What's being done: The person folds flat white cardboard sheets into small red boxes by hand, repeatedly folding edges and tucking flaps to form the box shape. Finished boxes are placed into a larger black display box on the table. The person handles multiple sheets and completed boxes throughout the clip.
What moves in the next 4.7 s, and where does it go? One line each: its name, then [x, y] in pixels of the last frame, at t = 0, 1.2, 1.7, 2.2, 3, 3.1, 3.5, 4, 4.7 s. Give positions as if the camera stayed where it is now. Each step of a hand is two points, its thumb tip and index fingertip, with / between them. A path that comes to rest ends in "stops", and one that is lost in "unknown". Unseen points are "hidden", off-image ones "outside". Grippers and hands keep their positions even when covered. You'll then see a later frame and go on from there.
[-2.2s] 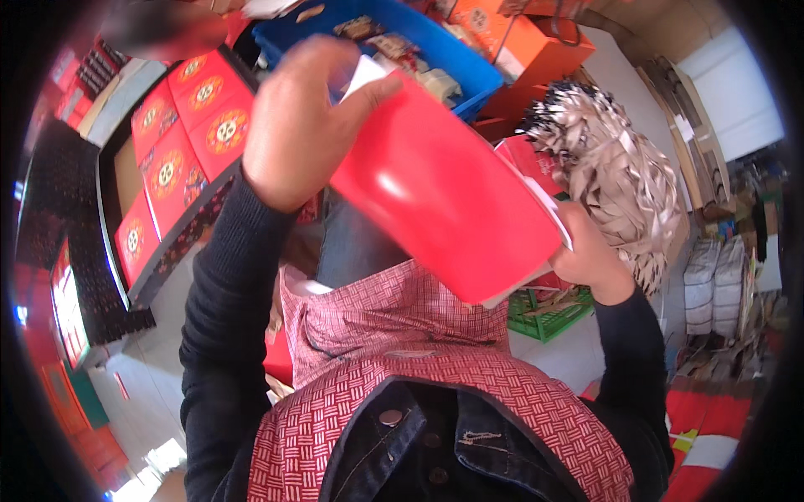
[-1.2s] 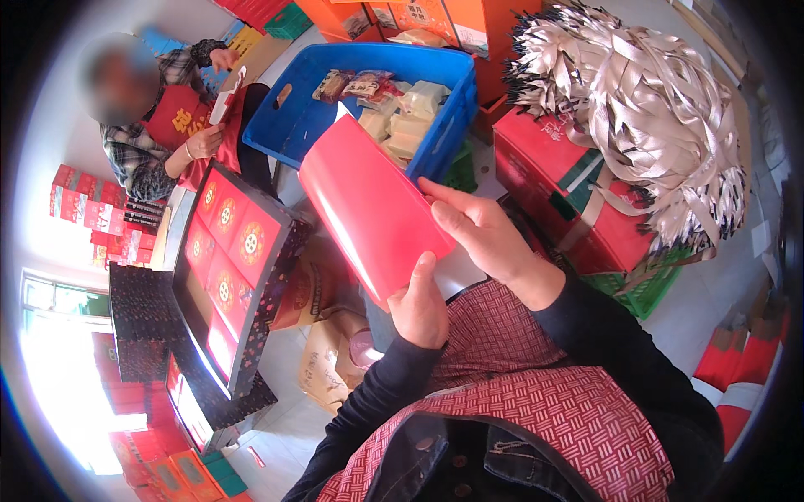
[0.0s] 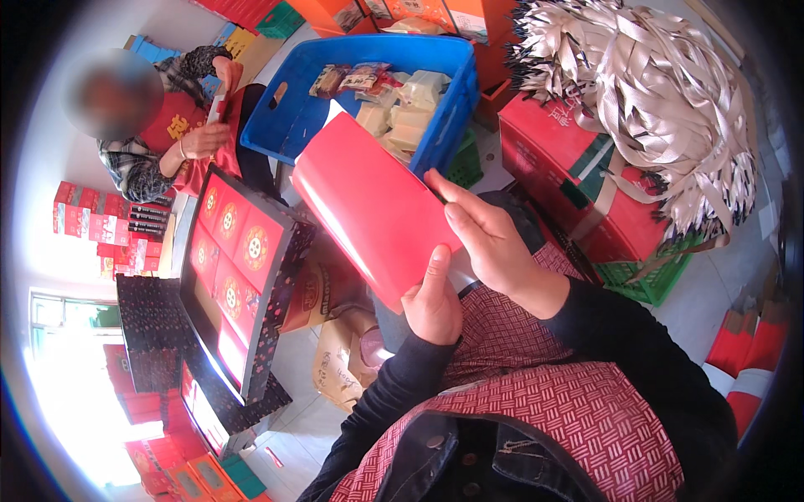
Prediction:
small red cardboard box: [374, 211] [382, 249] [434, 291] [435, 277] [432, 282] [431, 284] [421, 290] [425, 294] [433, 292]
left hand: [432, 250]/[418, 221] [347, 261]/[281, 221] [398, 278]/[344, 237] [382, 249]/[361, 217] [362, 242]/[370, 219] [365, 243]/[371, 219] [377, 253]/[376, 229] [381, 258]/[370, 235] [374, 255]/[370, 236]
right hand: [445, 209]/[431, 176] [424, 252]/[403, 212] [472, 323]/[454, 269] [448, 181]/[425, 180] [435, 172]/[428, 144] [431, 152]/[424, 163] [378, 204]/[377, 216] [400, 228]/[380, 219] [393, 174]/[395, 177]

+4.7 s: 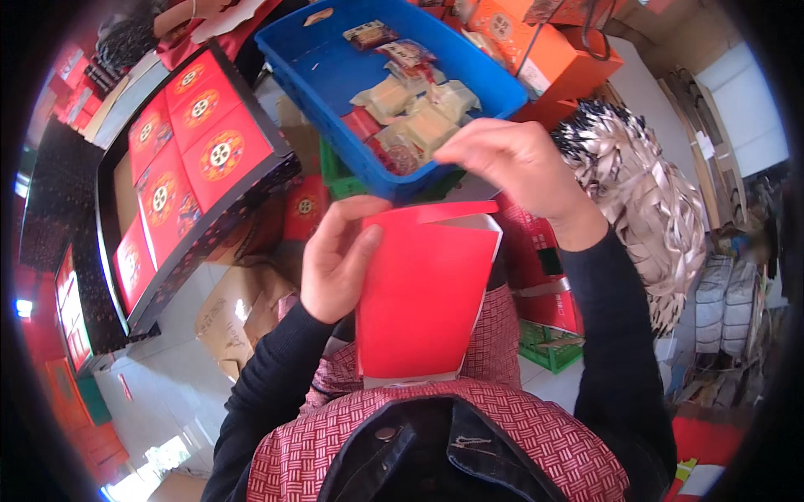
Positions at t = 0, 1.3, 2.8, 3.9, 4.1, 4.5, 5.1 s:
small red cardboard box: [423, 294] [419, 295] [280, 280] [375, 236] [408, 323] [423, 356] [418, 312]
left hand: [378, 230]/[383, 209] [371, 224]/[380, 214] [187, 290]/[168, 244] [326, 329]/[281, 277] [346, 355]/[329, 338] [349, 317]/[362, 266] [361, 261]/[378, 249]
right hand: [459, 171]/[448, 171] [449, 214]/[437, 204] [431, 153]/[439, 129] [538, 266]/[577, 157] [464, 312]/[521, 240] [480, 326]/[503, 258] [472, 259]/[457, 240]

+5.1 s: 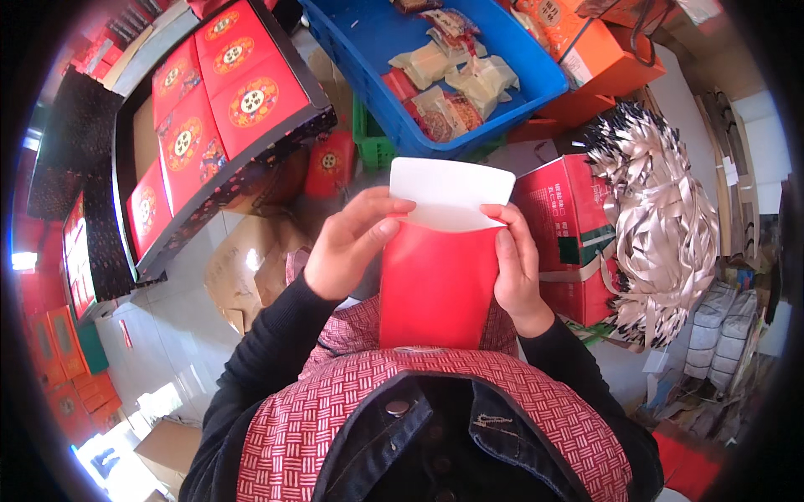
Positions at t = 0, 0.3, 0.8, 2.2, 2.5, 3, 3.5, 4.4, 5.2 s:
small red cardboard box: [438, 279] [426, 255] [410, 242] [431, 245] [427, 250] [427, 249] [420, 252] [429, 255] [439, 264]
left hand: [388, 222]/[406, 211] [380, 213]/[395, 203] [386, 212]/[395, 201] [386, 218]/[388, 206] [386, 221]/[389, 210] [414, 237]/[406, 201] [433, 246]/[401, 179] [427, 244]/[409, 207] [432, 248]/[412, 210]
right hand: [497, 233]/[485, 213] [490, 212]/[498, 181] [428, 191]/[428, 190] [482, 199]/[481, 192] [485, 200]/[485, 195] [484, 196]/[479, 191] [458, 201]/[455, 194] [502, 160]/[495, 159] [501, 219]/[507, 216]

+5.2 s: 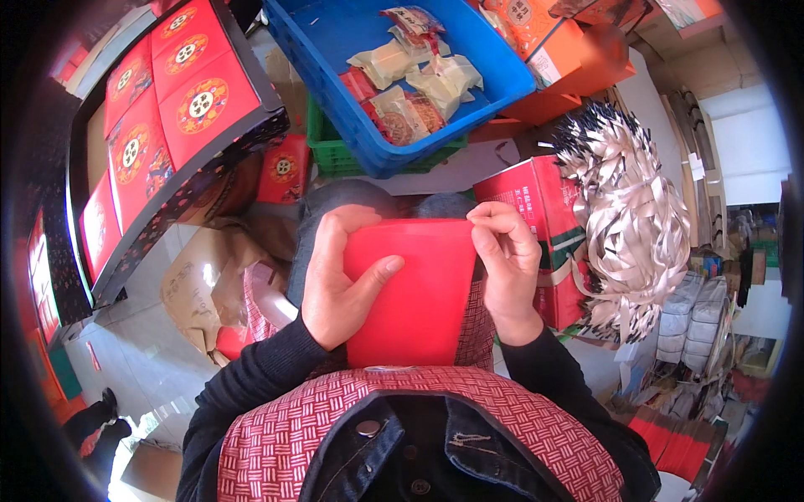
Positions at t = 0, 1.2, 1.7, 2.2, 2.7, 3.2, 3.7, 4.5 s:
small red cardboard box: [410, 292] [384, 327] [435, 243] [299, 267] [294, 186] [265, 187] stops
stack of flat red-and-white cardboard sheets: [231, 341] [231, 341] [231, 341] [231, 341] [231, 341] [231, 341] [231, 341] [247, 345]
left hand: [395, 263]/[373, 223] [362, 239]/[391, 231] [277, 157]/[333, 166] [259, 296]/[272, 278] [280, 194]/[283, 191] [295, 211]/[299, 203] [275, 343]/[246, 348] [262, 331]/[240, 352]
right hand: [470, 230]/[476, 227] [486, 248]/[477, 210] [415, 213]/[406, 167] [391, 337]/[375, 322] [387, 333]/[369, 317] [389, 308]/[377, 309] [385, 294]/[375, 296] [385, 302]/[376, 300]

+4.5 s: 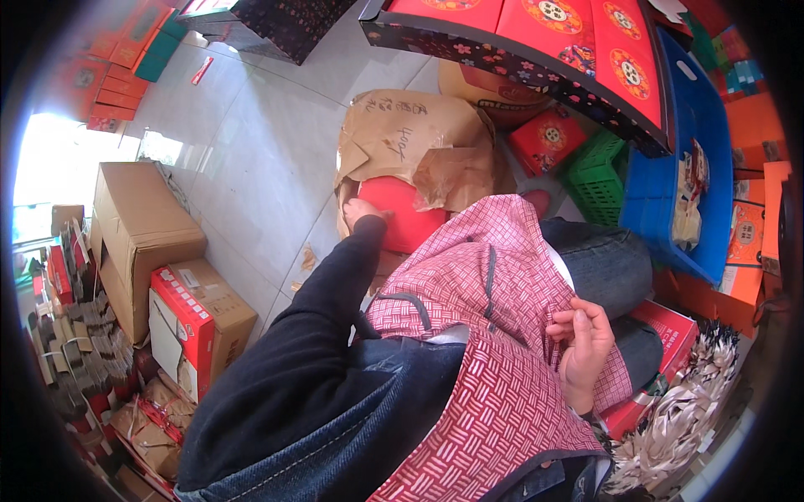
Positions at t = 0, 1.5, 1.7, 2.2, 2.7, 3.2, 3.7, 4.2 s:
stack of flat red-and-white cardboard sheets: [402, 213] outside [669, 438] [733, 384] [729, 386] [712, 356] [707, 340] [731, 344]
left hand: [393, 213]/[353, 205] [274, 276]/[316, 228] [142, 341]/[85, 135] [665, 238]/[686, 233] [636, 233]/[648, 225] [670, 291]/[708, 274] [610, 315]/[628, 319] [586, 299]/[606, 304]
right hand: [582, 310]/[573, 302] [464, 335]/[456, 296] [645, 399]/[665, 373] [666, 425]/[678, 415] [657, 413]/[674, 395] [639, 392]/[648, 371] [649, 387]/[648, 368] [608, 365]/[618, 358]

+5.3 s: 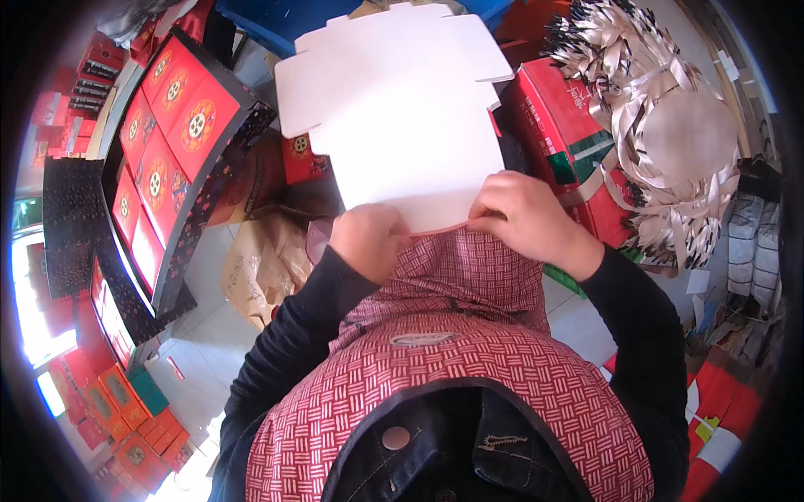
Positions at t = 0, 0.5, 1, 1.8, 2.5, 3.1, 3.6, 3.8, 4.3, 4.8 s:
stack of flat red-and-white cardboard sheets: [402, 119] [398, 117] [399, 120] [395, 106] [383, 100] [412, 86] [370, 53] [367, 125] [391, 149] [407, 158]
left hand: [402, 238]/[399, 233] [405, 235]/[398, 236] [383, 240]/[371, 244] [393, 239]/[340, 231] [393, 227]/[365, 188] [381, 153]/[383, 128] [166, 155]/[223, 83] [286, 208]/[288, 140] [396, 240]/[397, 214] [384, 263]/[392, 252]
right hand: [476, 224]/[481, 215] [488, 214]/[507, 212] [481, 204]/[510, 206] [387, 213]/[411, 214] [431, 169]/[451, 118] [498, 82]/[485, 91] outside outside [442, 263]/[433, 227] [480, 247]/[475, 233]

